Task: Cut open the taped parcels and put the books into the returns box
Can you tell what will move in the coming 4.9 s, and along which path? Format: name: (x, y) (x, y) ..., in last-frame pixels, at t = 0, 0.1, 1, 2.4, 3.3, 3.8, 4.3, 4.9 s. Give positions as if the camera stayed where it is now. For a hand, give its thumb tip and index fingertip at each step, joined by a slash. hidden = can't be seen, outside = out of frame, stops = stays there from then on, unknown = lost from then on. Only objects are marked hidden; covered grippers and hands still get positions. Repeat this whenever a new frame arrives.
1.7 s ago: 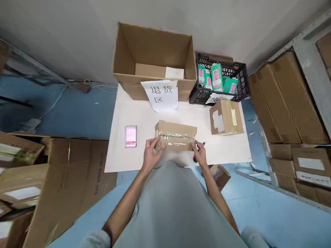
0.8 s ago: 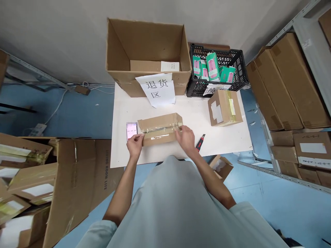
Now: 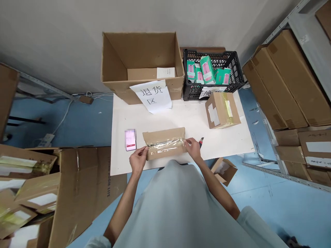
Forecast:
red and black utility knife: (201, 143) (201, 143) (201, 143) (186, 138) (153, 143) (172, 139) (192, 137) (193, 139)
square cardboard parcel with yellow tape: (222, 110) (222, 110) (221, 110) (205, 109) stops
left hand: (146, 148)/(146, 148) (146, 148)/(145, 147) (221, 131)/(220, 123) (147, 147)/(148, 143) (147, 147)/(150, 141) (146, 146)/(149, 141) (148, 145)/(149, 141) (149, 145)/(149, 140)
right hand: (184, 140)/(184, 142) (183, 140)/(182, 142) (227, 121)/(234, 118) (185, 141)/(185, 136) (158, 143)/(155, 141) (174, 140)/(175, 142) (196, 137)/(191, 137) (194, 139)/(191, 139)

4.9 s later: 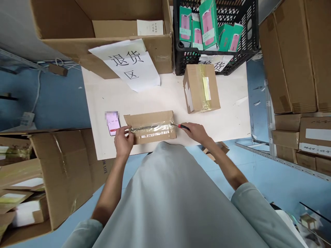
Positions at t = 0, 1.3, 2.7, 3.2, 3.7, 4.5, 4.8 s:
long taped cardboard parcel: (151, 127) (150, 127) (147, 128) (146, 129) (147, 127) (144, 127) (147, 128)
red and black utility knife: (183, 127) (166, 128) (119, 149) hidden hidden (174, 129) (174, 131)
left hand: (131, 132)/(131, 126) (142, 135)/(141, 125) (131, 124)/(131, 119) (129, 123)/(131, 120) (128, 122)/(130, 119) (161, 128)/(163, 121) (160, 129)/(163, 124)
right hand: (185, 127)/(181, 126) (168, 131)/(169, 124) (127, 154)/(131, 138) unknown

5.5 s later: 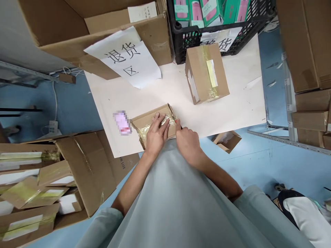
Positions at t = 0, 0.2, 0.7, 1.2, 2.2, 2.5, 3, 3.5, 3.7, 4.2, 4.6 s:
long taped cardboard parcel: (153, 126) (152, 126) (149, 128) (137, 135) (158, 129) (158, 128) (159, 127) (165, 129) stops
red and black utility knife: (178, 124) (177, 123) (181, 127) (177, 122) (176, 125) (157, 131) (152, 131) (186, 126) (186, 126) (193, 126) (188, 128)
left hand: (169, 126)/(171, 120) (171, 128)/(171, 119) (163, 130)/(164, 121) (127, 149)/(128, 141) (145, 136)/(145, 127) (145, 135)/(147, 127) (145, 135)/(147, 128) (147, 133)/(149, 127) stops
right hand: (179, 132)/(177, 118) (180, 132)/(177, 120) (186, 133)/(183, 120) (174, 121)/(174, 122) (174, 130)/(175, 125) (157, 135)/(160, 131) (153, 132)/(156, 132) (190, 128)/(188, 128) (192, 130)/(189, 129) (204, 129)/(199, 130) (201, 132)/(193, 129)

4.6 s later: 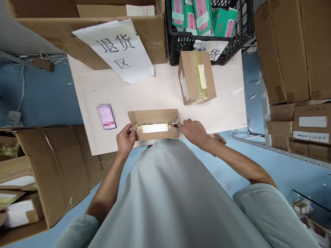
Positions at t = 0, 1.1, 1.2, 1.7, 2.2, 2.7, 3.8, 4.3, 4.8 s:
red and black utility knife: (176, 125) (181, 126) (184, 126) (179, 127) (174, 126) (172, 126) (177, 135) stops
left hand: (135, 127)/(135, 123) (135, 129)/(135, 124) (136, 129)/(136, 124) (171, 122)/(174, 119) (171, 120)/(174, 120) (169, 120)/(173, 120) (154, 137)/(155, 127) (149, 145)/(153, 148) (159, 150)/(160, 146)
right hand: (189, 129)/(181, 127) (191, 127)/(188, 127) (191, 128)/(188, 127) (182, 134)/(181, 124) (176, 132)/(175, 126) (177, 132)/(177, 125) (160, 119)/(157, 117) (161, 120)/(157, 115) (163, 104)/(161, 103)

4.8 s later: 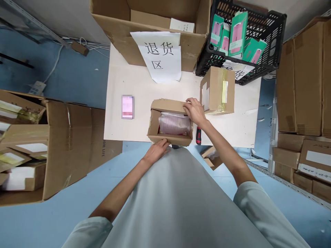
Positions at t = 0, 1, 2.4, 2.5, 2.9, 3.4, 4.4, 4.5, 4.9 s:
long taped cardboard parcel: (171, 123) (171, 129) (167, 126) (168, 126) (168, 127) (168, 127) (180, 127) (180, 127) (184, 125)
magenta book: hidden hidden (177, 125) (177, 125) (173, 128) (170, 128) (226, 126) (228, 131) (217, 138)
white wrapping sheet: (174, 125) (174, 125) (173, 121) (174, 121) (173, 121) (177, 121) (252, 114) (248, 120) (225, 129)
left hand: (168, 149)/(170, 145) (169, 134)/(163, 136) (169, 119)/(172, 119) (168, 120)/(172, 118) (171, 117)/(162, 112) (168, 119)/(167, 114) (224, 111)/(228, 95) (221, 117)/(224, 106) (202, 125)/(204, 119)
right hand: (185, 107)/(182, 107) (182, 117)/(181, 108) (183, 112)/(181, 110) (184, 112)/(181, 110) (184, 113)/(181, 110) (184, 113)/(180, 110) (241, 123)/(241, 110) (242, 126)/(239, 117) (221, 132)/(222, 129)

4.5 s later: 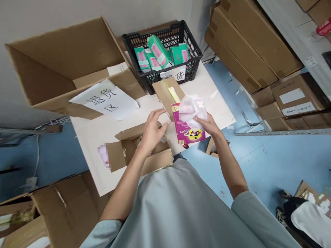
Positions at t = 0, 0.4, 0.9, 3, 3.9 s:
long taped cardboard parcel: (143, 148) (146, 145) (146, 148) (119, 138) (119, 138)
magenta book: (188, 126) (197, 133) (193, 134) (195, 130) (190, 133)
white wrapping sheet: (192, 110) (197, 122) (193, 127) (208, 121) (166, 115)
left hand: (169, 121)/(167, 111) (167, 134)/(167, 128) (125, 161)/(119, 156) (193, 139)/(192, 132) (159, 124)/(164, 119)
right hand: (194, 117)/(193, 109) (197, 126)/(198, 123) (171, 147)/(173, 140) (211, 126)/(210, 126) (168, 124)/(165, 111)

